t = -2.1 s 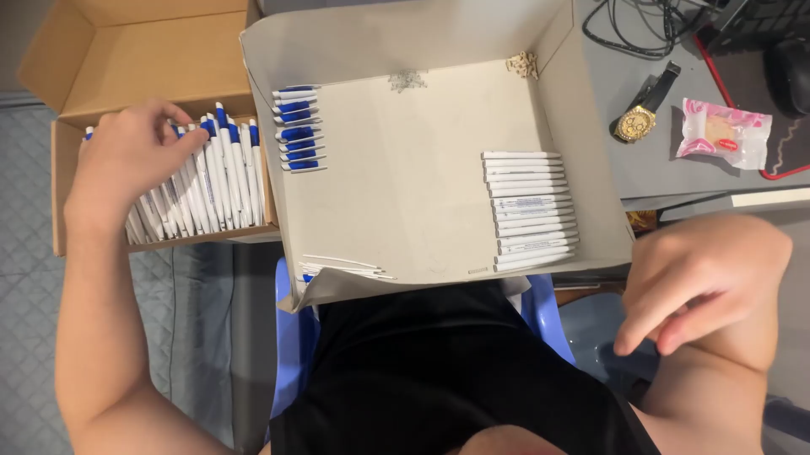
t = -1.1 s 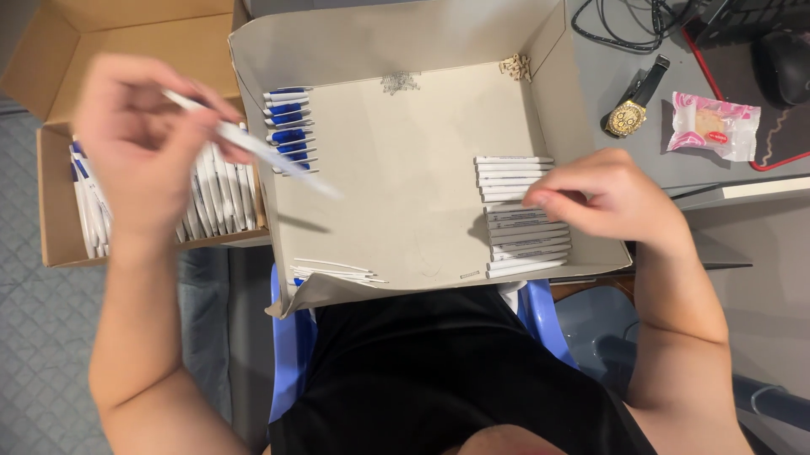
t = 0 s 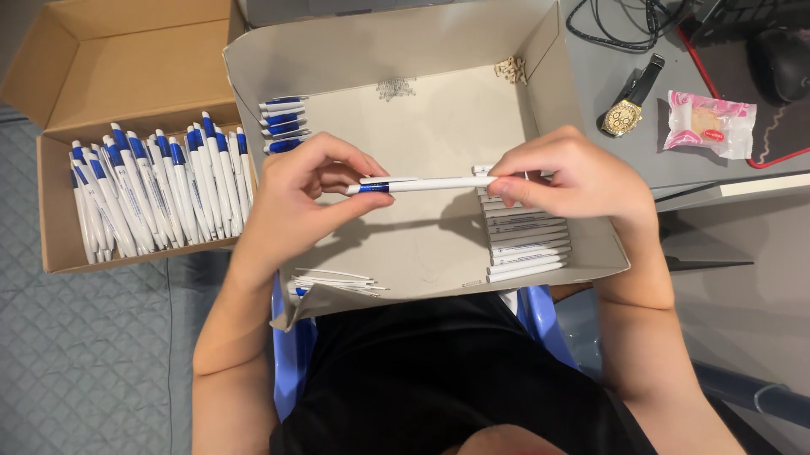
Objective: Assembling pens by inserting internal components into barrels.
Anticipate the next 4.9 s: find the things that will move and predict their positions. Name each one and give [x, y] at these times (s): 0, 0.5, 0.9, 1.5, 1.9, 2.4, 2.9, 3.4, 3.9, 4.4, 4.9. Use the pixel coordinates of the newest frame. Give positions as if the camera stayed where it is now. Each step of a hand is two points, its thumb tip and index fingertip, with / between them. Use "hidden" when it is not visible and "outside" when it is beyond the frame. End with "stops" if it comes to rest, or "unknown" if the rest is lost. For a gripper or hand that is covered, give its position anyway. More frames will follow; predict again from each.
blue pen top with white clip: [373, 187] [381, 203] [384, 201] stops
left hand: [387, 202]/[371, 176] [374, 212]/[384, 195] [379, 212]/[389, 196] [380, 210]/[389, 187] [378, 209]/[387, 186] [378, 205]/[387, 192] [381, 209]/[393, 196] [380, 209]/[393, 196] [378, 207]/[396, 187] [378, 207]/[398, 195] [386, 215]/[397, 190]
right hand: [492, 188]/[497, 199] [496, 185]/[508, 207] [498, 175]/[511, 199] [497, 183]/[506, 201] [497, 176]/[509, 203] [495, 178]/[512, 206] [494, 179]/[511, 205] [492, 178]/[509, 202] [490, 181]/[504, 203] [490, 186]/[476, 186] [494, 178]/[486, 188]

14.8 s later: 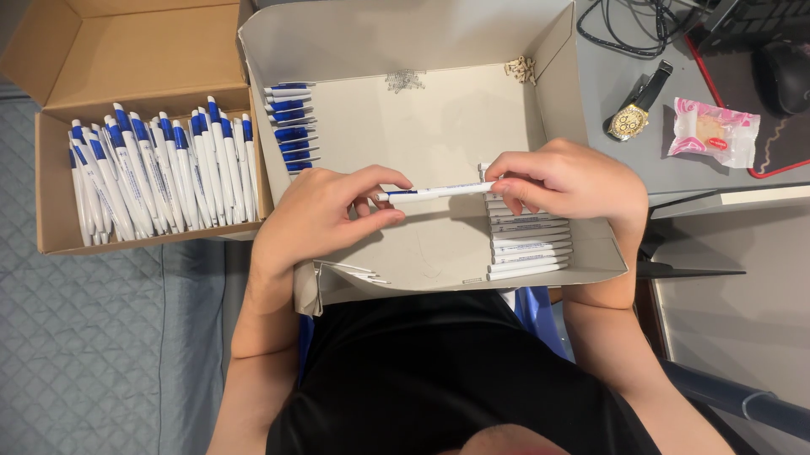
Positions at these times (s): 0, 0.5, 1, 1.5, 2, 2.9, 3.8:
white pen barrel: [451, 191] [451, 192] [452, 193] [456, 193] [458, 193] [467, 182] [467, 196]
blue pen top with white clip: [402, 196] [402, 199] [402, 197] [403, 198] [405, 200] [392, 183] [400, 126]
left hand: [395, 215]/[407, 186] [392, 208]/[402, 195] [391, 205]/[407, 191] [396, 203]/[408, 196] [394, 196]/[392, 225] [369, 177]/[379, 202] [381, 136]/[381, 129]

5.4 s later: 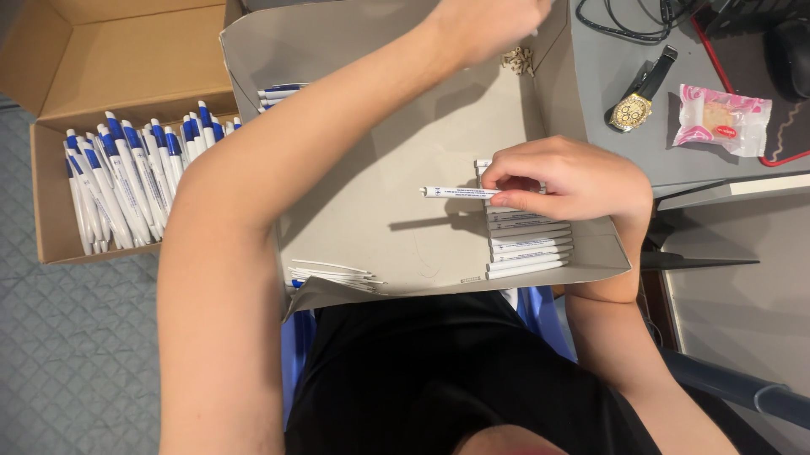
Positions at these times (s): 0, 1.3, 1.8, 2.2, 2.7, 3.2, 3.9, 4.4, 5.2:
blue pen top with white clip: hidden [334, 90] hidden hidden hidden hidden [276, 90] stops
left hand: [505, 4]/[510, 18] [283, 84]/[296, 94] [238, 109]/[262, 130] [247, 106]/[262, 125] [248, 108]/[263, 127] [317, 126]/[358, 95] [364, 179]/[366, 206] [355, 187]/[366, 210] [364, 205]/[343, 223]
right hand: [493, 197]/[488, 198] [492, 201]/[491, 199] [492, 203]/[492, 201] [492, 205]/[493, 202] [492, 203]/[493, 201] [491, 205]/[492, 201] [488, 204]/[489, 200] [456, 205]/[435, 182] [422, 201]/[419, 194]

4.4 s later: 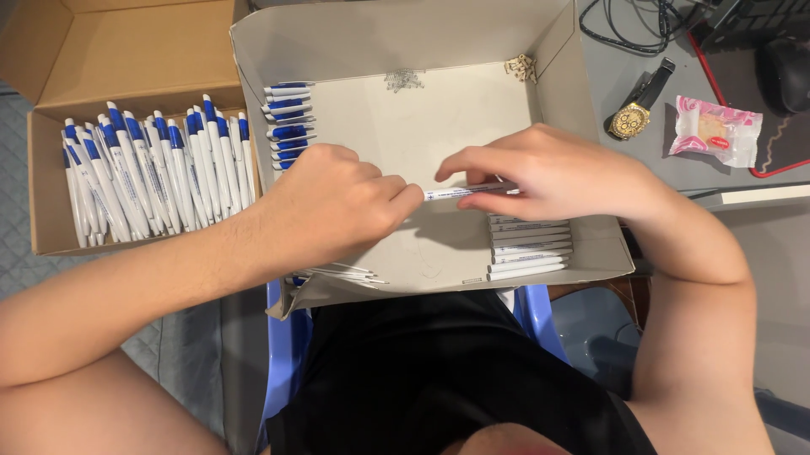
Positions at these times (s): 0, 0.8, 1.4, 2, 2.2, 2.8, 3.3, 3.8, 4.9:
white pen barrel: [468, 191] [466, 186] [480, 174] [484, 98] [477, 83] hidden hidden hidden [502, 122]
thin white ink refill: hidden [414, 201] [392, 196] [361, 243] [350, 258] [343, 263] [338, 267] stops
left hand: [365, 183]/[375, 207] [374, 201]/[352, 218] [333, 205]/[308, 219] [319, 223]/[298, 243] [304, 223]/[289, 248] [333, 352]/[321, 356] unknown
right hand: [465, 204]/[445, 181] [431, 199]/[428, 192] [442, 183]/[443, 177] [454, 105]/[442, 102] [452, 83]/[443, 86] [422, 63]/[429, 62] [451, 50]/[433, 60] [445, 52]/[431, 52] [487, 124]/[470, 120]

